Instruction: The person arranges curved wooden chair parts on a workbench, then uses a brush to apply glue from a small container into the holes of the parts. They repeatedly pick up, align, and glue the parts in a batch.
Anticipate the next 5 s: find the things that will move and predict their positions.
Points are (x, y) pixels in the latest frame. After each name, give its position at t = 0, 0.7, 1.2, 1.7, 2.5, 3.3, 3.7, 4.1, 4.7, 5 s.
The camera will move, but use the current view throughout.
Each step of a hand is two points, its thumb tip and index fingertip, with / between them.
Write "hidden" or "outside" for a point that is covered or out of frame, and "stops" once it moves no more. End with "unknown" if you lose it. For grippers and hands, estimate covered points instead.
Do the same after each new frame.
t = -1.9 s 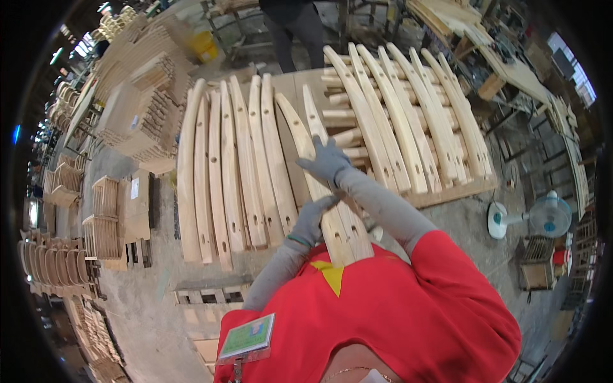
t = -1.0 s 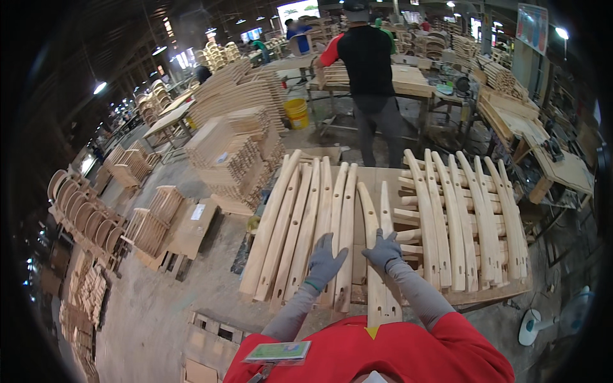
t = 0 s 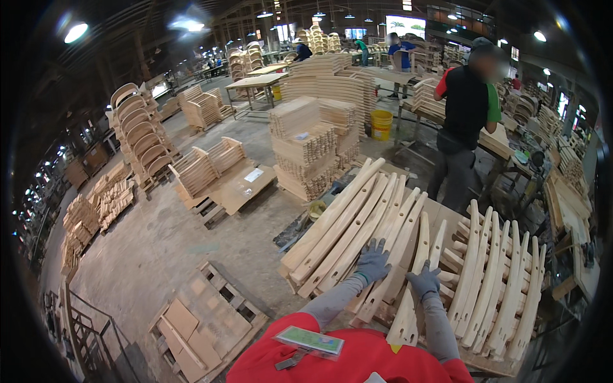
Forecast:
pair of curved wooden chair parts: (418, 280) (420, 280) (418, 282) (417, 280) (481, 281) (530, 301) stops
curved wooden chair part: (332, 215) (332, 215) (332, 215) (332, 215) (332, 215) (332, 215) (332, 215) (344, 214) (413, 252) (392, 251)
left hand: (390, 265)/(386, 251) (388, 265)/(385, 253) (389, 266)/(386, 252) (384, 265)/(382, 251) (377, 264)/(376, 252) (391, 269)/(387, 251) (316, 241)/(304, 218) (334, 247)/(324, 222) (370, 273)/(365, 253) (387, 281)/(381, 261)
right hand: (407, 276)/(431, 260) (408, 276)/(432, 261) (407, 277)/(431, 262) (401, 276)/(425, 261) (471, 272)/(487, 260) (520, 299)/(535, 291) (484, 269)/(494, 256) (379, 260)/(385, 250) (404, 260)/(420, 247) (389, 260)/(400, 251)

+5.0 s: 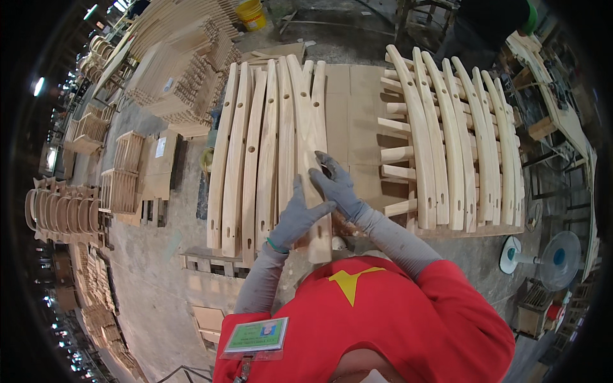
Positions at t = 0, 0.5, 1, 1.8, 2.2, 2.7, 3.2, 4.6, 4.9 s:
curved wooden chair part: (310, 158) (298, 166) (328, 165) (344, 178) (347, 182) (339, 174) (415, 104) (466, 121) (455, 126)
curved wooden chair part: (320, 129) (322, 152) (359, 165) (363, 163) (363, 165) (360, 167) (437, 99) (466, 88) (462, 88)
curved wooden chair part: hidden hidden (286, 158) (297, 161) (342, 166) (338, 165) (412, 88) (465, 108) (454, 110)
left hand: (323, 202)/(304, 178) (301, 202)/(293, 179) (349, 221)/(323, 197) (312, 211)/(283, 189) (350, 241)/(327, 220) (342, 228)/(331, 196) (427, 134)/(419, 119) (476, 139)/(476, 138) (447, 187)/(447, 179)
right hand: (311, 175)/(321, 151) (307, 238)/(324, 220) (358, 249)/(370, 228) (363, 246)/(381, 226) (362, 253)/(377, 229) (344, 198)/(352, 180) (472, 167)/(473, 115) (483, 135)/(477, 101) (481, 140)/(478, 110)

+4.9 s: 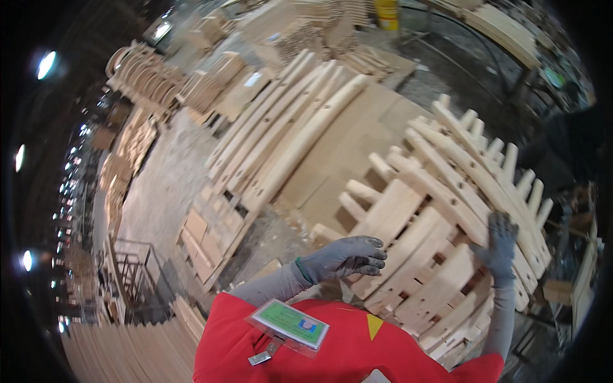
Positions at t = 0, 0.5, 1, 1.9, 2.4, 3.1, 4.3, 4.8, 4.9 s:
curved wooden chair part: (458, 213) (473, 214) stops
curved wooden chair part: (469, 196) (483, 199) stops
pair of curved wooden chair parts: (302, 142) (302, 142) (308, 156) (340, 217) (443, 245) (447, 239) stops
pair of curved wooden chair parts: hidden (279, 140) (279, 140) (313, 159) (319, 157) (310, 157) (414, 276) (413, 271) (407, 271)
left hand: (364, 247)/(379, 243) (254, 211)/(258, 212) (269, 211)/(275, 210) (286, 130)/(323, 137) (328, 164)/(342, 163) (311, 177)/(300, 152) (413, 333)/(421, 333) (307, 225)/(319, 219) (268, 209)/(271, 193)
right hand: (472, 246)/(493, 213) (365, 226)/(375, 202) (284, 192)/(299, 189) (321, 271)/(364, 227) (451, 292)/(476, 252) (355, 241)/(378, 219) (434, 292)/(437, 282) (455, 287)/(461, 277) (436, 275)/(440, 262)

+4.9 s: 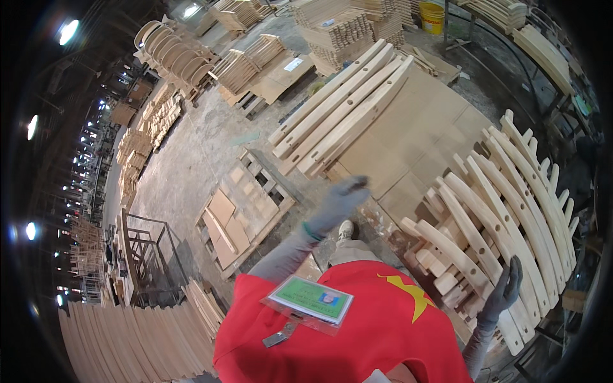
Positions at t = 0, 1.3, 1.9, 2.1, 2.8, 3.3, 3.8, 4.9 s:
small round glue cup: (320, 90) (320, 90) (320, 90) (320, 90) (294, 72) (414, 177) (444, 239) (550, 246)
thin wooden glue brush: hidden hidden (324, 89) (326, 104) (407, 206) (526, 326) (512, 353) (574, 285)
flat gray-green scraper: hidden (329, 79) (331, 79) (345, 78) (287, 61) (372, 122) (397, 180) (511, 168)
left hand: (366, 195)/(365, 178) (302, 124)/(299, 124) (314, 82)/(319, 86) (335, 73)/(342, 67) (309, 74)/(313, 71) (394, 150)/(423, 150) (439, 233)/(440, 207) (542, 208)/(550, 209)
right hand: (508, 271)/(511, 260) (342, 133)/(351, 123) (313, 107)/(313, 93) (316, 112)/(319, 99) (397, 188)/(414, 180) (534, 315)/(541, 310) (521, 341)/(524, 339) (564, 266)/(570, 264)

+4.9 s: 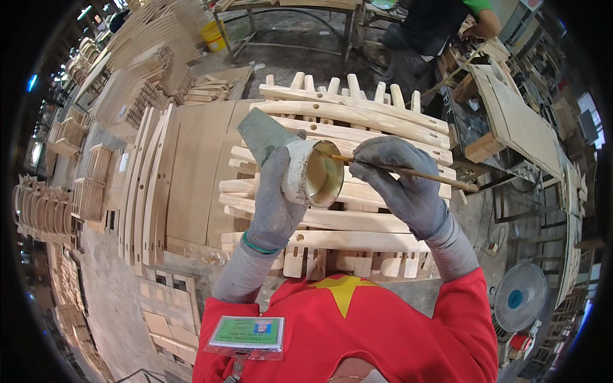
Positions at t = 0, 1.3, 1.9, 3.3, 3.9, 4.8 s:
small round glue cup: (314, 173) (283, 103) (286, 104) (290, 104) (290, 103) (385, 117)
thin wooden glue brush: (402, 171) (333, 81) (331, 83) (339, 72) (335, 79) (448, 171)
flat gray-green scraper: (263, 134) (255, 106) (259, 104) (265, 103) (263, 104) (317, 91)
left hand: (274, 152)/(300, 138) (257, 99)/(278, 91) (263, 100)/(281, 92) (266, 100)/(281, 92) (267, 99)/(283, 91) (351, 104)/(361, 92)
right hand: (357, 172)/(365, 161) (320, 87)/(325, 90) (321, 91)/(326, 88) (326, 78)/(331, 78) (328, 81)/(332, 79) (435, 179)/(442, 169)

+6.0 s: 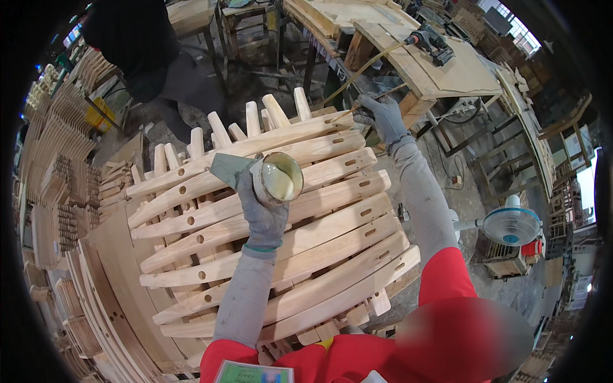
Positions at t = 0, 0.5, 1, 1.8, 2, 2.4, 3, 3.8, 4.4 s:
thin wooden glue brush: (369, 101) (361, 92) (339, 96) (350, 220) (357, 213) (378, 187) (371, 123) (361, 112) (389, 129)
right hand: (362, 96)/(361, 96) (345, 93)/(347, 95) (333, 96)/(339, 94) (333, 220)/(332, 210) (346, 218)/(346, 205) (366, 181)/(363, 170) (369, 114)/(369, 112) (342, 119)/(351, 116) (380, 130)/(381, 125)

